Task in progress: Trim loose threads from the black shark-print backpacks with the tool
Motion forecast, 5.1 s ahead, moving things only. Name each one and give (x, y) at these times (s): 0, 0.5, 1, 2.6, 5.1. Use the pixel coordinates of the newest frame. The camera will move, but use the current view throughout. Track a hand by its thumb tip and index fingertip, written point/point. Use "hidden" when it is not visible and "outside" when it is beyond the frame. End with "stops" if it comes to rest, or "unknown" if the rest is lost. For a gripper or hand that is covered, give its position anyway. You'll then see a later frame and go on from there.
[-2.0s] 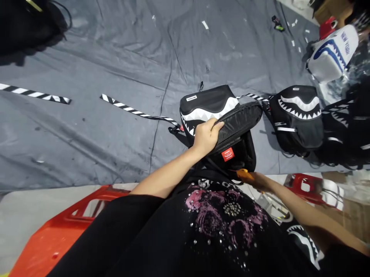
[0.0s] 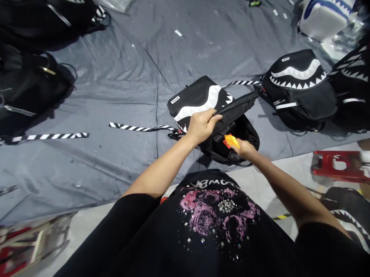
orange air blow gun: (232, 142) (241, 152) hidden (220, 121) hidden
black shark-print backpack: (211, 119) (206, 116) (200, 115) (205, 114) (206, 117)
left hand: (221, 114)/(216, 120) (200, 108)/(198, 111) (199, 110)/(198, 113) (217, 158)/(216, 154) (190, 113)/(186, 116)
right hand: (230, 144)/(232, 141) (240, 155)/(242, 153) unknown

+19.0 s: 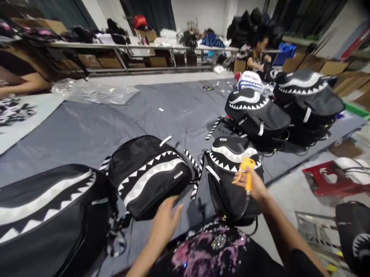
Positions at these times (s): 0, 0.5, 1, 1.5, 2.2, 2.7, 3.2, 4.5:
orange air blow gun: (247, 168) (277, 199) (270, 181) (237, 175) (244, 168) (218, 153) (221, 170) (242, 136)
black shark-print backpack: (232, 178) (232, 178) (226, 168) (196, 179) (212, 163) (204, 160) (201, 159) (199, 160)
black shark-print backpack: (150, 175) (139, 177) (117, 181) stops
right hand: (245, 170)/(239, 174) (277, 199)/(275, 201) (269, 182)/(264, 185) (237, 175)/(235, 182) (246, 171)/(248, 179) (223, 159)/(223, 157) (220, 164)/(218, 162) (246, 144)/(246, 140)

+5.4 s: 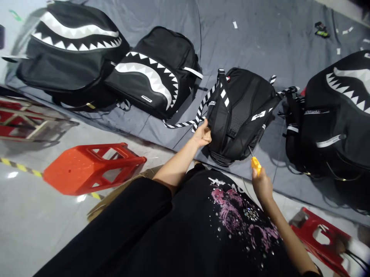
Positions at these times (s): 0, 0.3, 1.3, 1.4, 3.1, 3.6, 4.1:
orange air blow gun: (256, 165) (250, 160) (251, 168) (251, 172) (258, 179) (249, 170) (255, 168)
black shark-print backpack: (240, 115) (240, 114) (240, 114) (238, 115) (254, 97) (228, 113) (228, 108)
left hand: (206, 118)/(215, 126) (207, 118)/(216, 127) (209, 117)/(220, 125) (209, 117)/(221, 125) (239, 129)/(231, 112) (225, 154)/(230, 138) (244, 147)/(249, 129)
right hand: (252, 169)/(255, 170) (248, 164)/(252, 165) (248, 172)/(251, 174) (249, 177)/(250, 177) (255, 184)/(252, 179) (248, 175)/(246, 173) (253, 172)/(250, 172)

